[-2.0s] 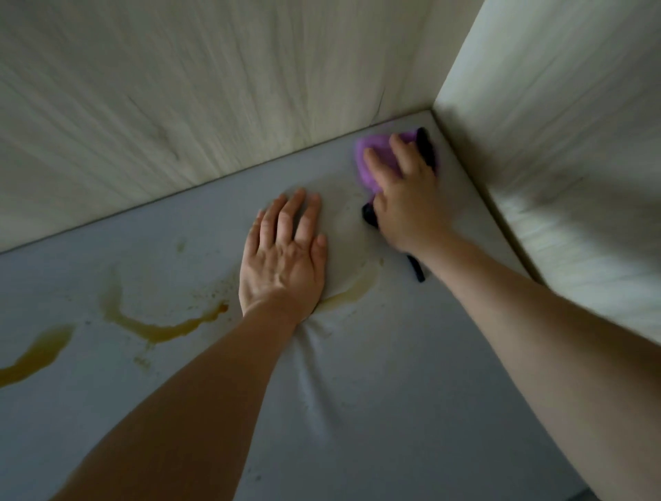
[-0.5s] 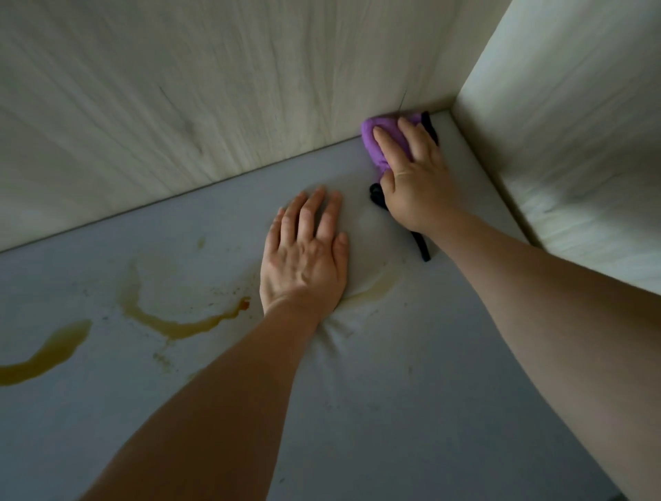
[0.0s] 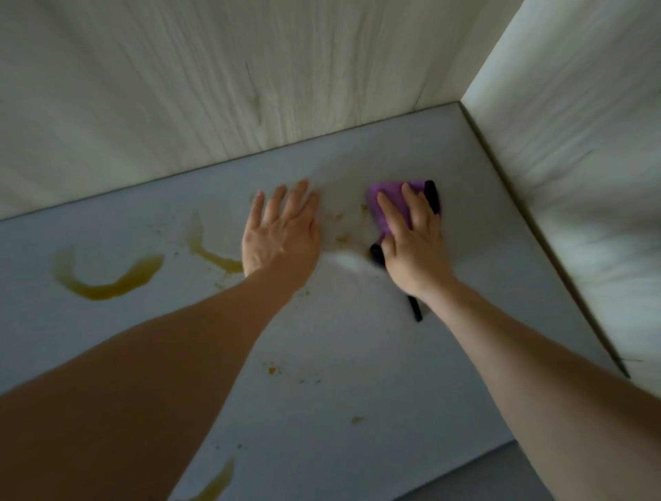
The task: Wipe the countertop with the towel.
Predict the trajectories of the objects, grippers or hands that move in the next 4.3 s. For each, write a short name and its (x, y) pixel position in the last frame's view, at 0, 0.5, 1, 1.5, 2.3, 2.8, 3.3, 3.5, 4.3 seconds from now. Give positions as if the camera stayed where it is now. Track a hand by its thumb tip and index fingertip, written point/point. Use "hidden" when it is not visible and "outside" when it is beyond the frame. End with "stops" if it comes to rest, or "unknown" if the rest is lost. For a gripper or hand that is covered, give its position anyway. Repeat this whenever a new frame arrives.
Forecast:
purple towel with black trim: (403, 217) (408, 179) (406, 152) (387, 143) (341, 172) (336, 207) (331, 230) (338, 187) (372, 212)
left hand: (316, 213)/(315, 181) (286, 237)/(286, 200) stops
right hand: (384, 234)/(380, 196) (384, 190)/(393, 151) (384, 165)/(390, 131) (365, 163)/(368, 121) (333, 192)/(327, 157) (328, 223)/(319, 187) (320, 254)/(310, 215) (326, 205)/(322, 168) (350, 230)/(360, 185)

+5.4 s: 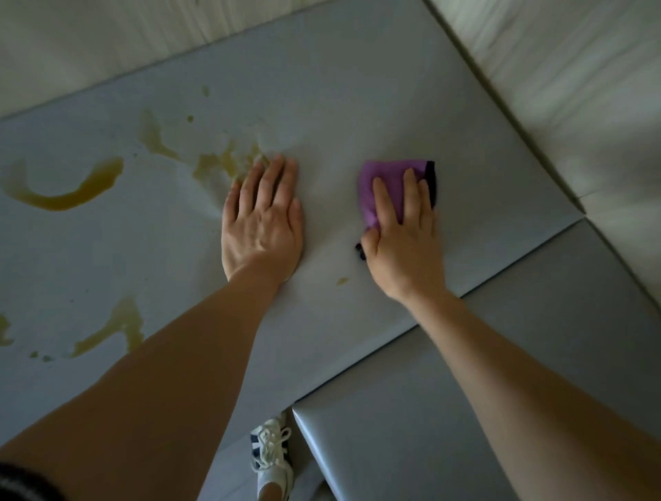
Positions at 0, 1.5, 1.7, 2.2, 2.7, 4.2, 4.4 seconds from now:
purple towel with black trim: (397, 201) (459, 246) (411, 283) (360, 284) (340, 260) (290, 200) (276, 255)
left hand: (292, 199)/(285, 159) (291, 201)/(284, 162) (291, 200)/(283, 162) (290, 201)/(284, 161) (292, 201)/(285, 162) (171, 256)/(151, 217) (171, 257)/(148, 218)
right hand: (370, 225)/(380, 184) (419, 247)/(465, 228) (362, 287)/(409, 268) (321, 299)/(342, 252) (312, 278)/(325, 232) (266, 226)/(263, 175) (249, 290)/(249, 229)

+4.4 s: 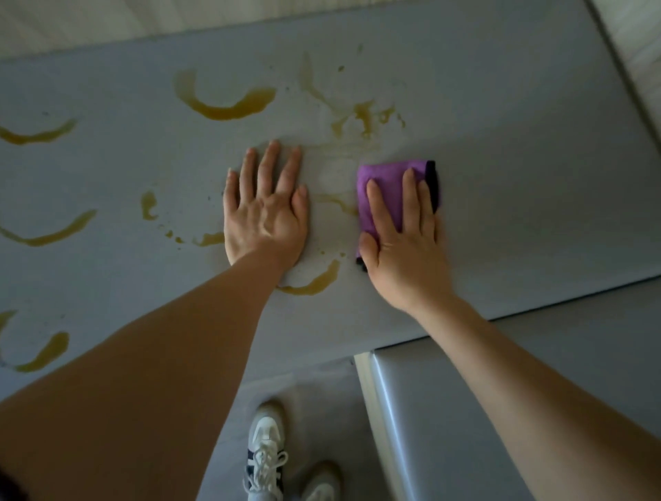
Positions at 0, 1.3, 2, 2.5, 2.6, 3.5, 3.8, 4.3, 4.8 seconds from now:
purple towel with black trim: (397, 207) (387, 141) (394, 94) (389, 91) (399, 62) (393, 40) (329, 48) (310, 43) (315, 49)
left hand: (298, 184)/(288, 145) (298, 184)/(288, 143) (295, 115)/(284, 75) (295, 117)/(284, 76) (295, 116)/(284, 73) (289, 89)/(277, 56) (287, 94)/(275, 57) (289, 95)/(278, 58) (335, 28)/(311, 12)
right hand: (365, 232)/(374, 178) (359, 154)/(369, 114) (367, 109)/(379, 63) (362, 101)/(375, 59) (370, 72)/(385, 37) (379, 47)/(377, 13) (310, 70)/(307, 31) (291, 66)/(285, 24) (390, 70)/(382, 51)

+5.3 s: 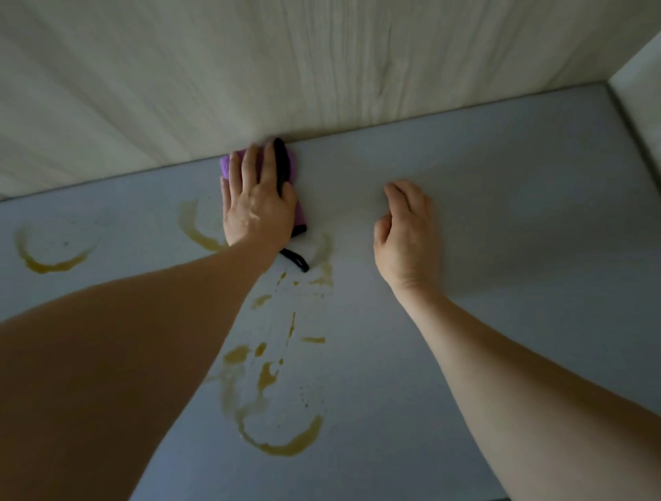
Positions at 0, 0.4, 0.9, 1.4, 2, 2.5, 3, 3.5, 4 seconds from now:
purple towel with black trim: (263, 187) (262, 194) (303, 205) (340, 245) (347, 266) (334, 274) (329, 286) (316, 287) (308, 318)
left hand: (282, 182)/(263, 140) (277, 187)/(274, 144) (321, 205)/(328, 163) (355, 257)/(373, 218) (361, 286)/(390, 246) (353, 298)/(374, 250) (348, 305)/(366, 257) (338, 301)/(345, 257) (325, 332)/(337, 285)
right hand: (386, 215)/(386, 194) (385, 217)/(387, 191) (397, 238)/(395, 216) (421, 266)/(415, 241) (414, 300)/(405, 271) (411, 311)/(408, 282) (410, 337)/(413, 305) (423, 375)/(418, 351) (431, 416)/(425, 385)

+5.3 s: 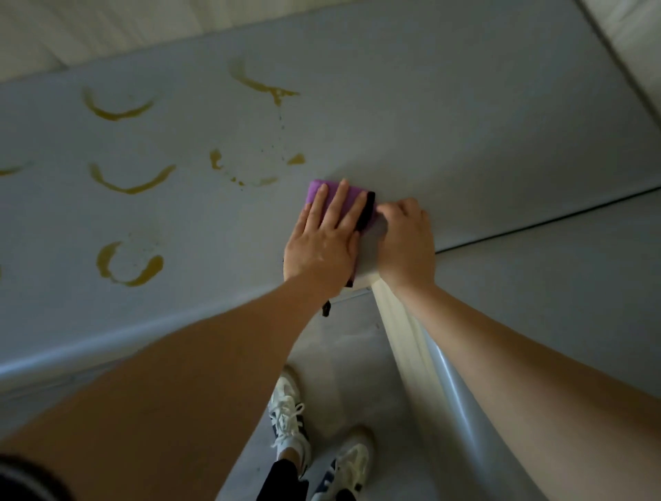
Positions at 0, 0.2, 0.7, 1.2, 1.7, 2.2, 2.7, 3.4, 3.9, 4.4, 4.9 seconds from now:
purple towel with black trim: (334, 224) (325, 184) (312, 112) (301, 60) (287, 44) (216, 61) (213, 77) (280, 105) (274, 123) (289, 168) (281, 198)
left hand: (355, 224)/(360, 185) (341, 184)/(346, 146) (328, 108)/(332, 72) (315, 55)/(316, 17) (299, 36)/outside (227, 54)/(216, 15) (231, 71)/(225, 33) (297, 111)/(308, 73) (288, 130)/(300, 97) (307, 178)/(316, 142) (303, 205)/(307, 166)
right hand: (392, 221)/(378, 204) (389, 211)/(378, 188) (374, 158)/(369, 135) (339, 94)/(340, 74) (326, 79)/(329, 67) (305, 98)/(305, 82) (304, 104)/(303, 87) (335, 116)/(335, 101) (347, 148)/(345, 128) (362, 195)/(359, 173) (380, 212)/(376, 189)

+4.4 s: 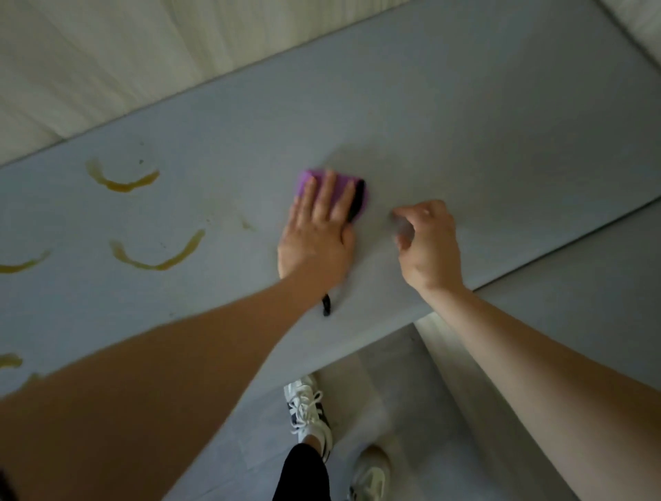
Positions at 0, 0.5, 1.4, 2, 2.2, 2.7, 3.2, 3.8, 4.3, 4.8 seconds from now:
purple towel with black trim: (325, 215) (323, 249) (296, 273) (268, 262) (284, 296) (255, 235) (210, 134) (132, 142) (165, 165) (148, 166)
left hand: (348, 224)/(348, 182) (349, 254)/(343, 209) (313, 272)/(304, 230) (291, 260)/(274, 219) (305, 293)/(292, 251) (274, 237)/(260, 203) (227, 127)/(214, 91) (144, 136)/(133, 101) (180, 164)/(170, 124) (167, 165)/(152, 124)
right hand: (406, 231)/(398, 208) (427, 246)/(418, 221) (429, 282)/(407, 248) (351, 273)/(329, 251) (345, 272)/(326, 250) (319, 230)/(305, 211) (270, 164)/(268, 144) (209, 151)/(207, 134) (215, 156)/(212, 138) (236, 172)/(234, 151)

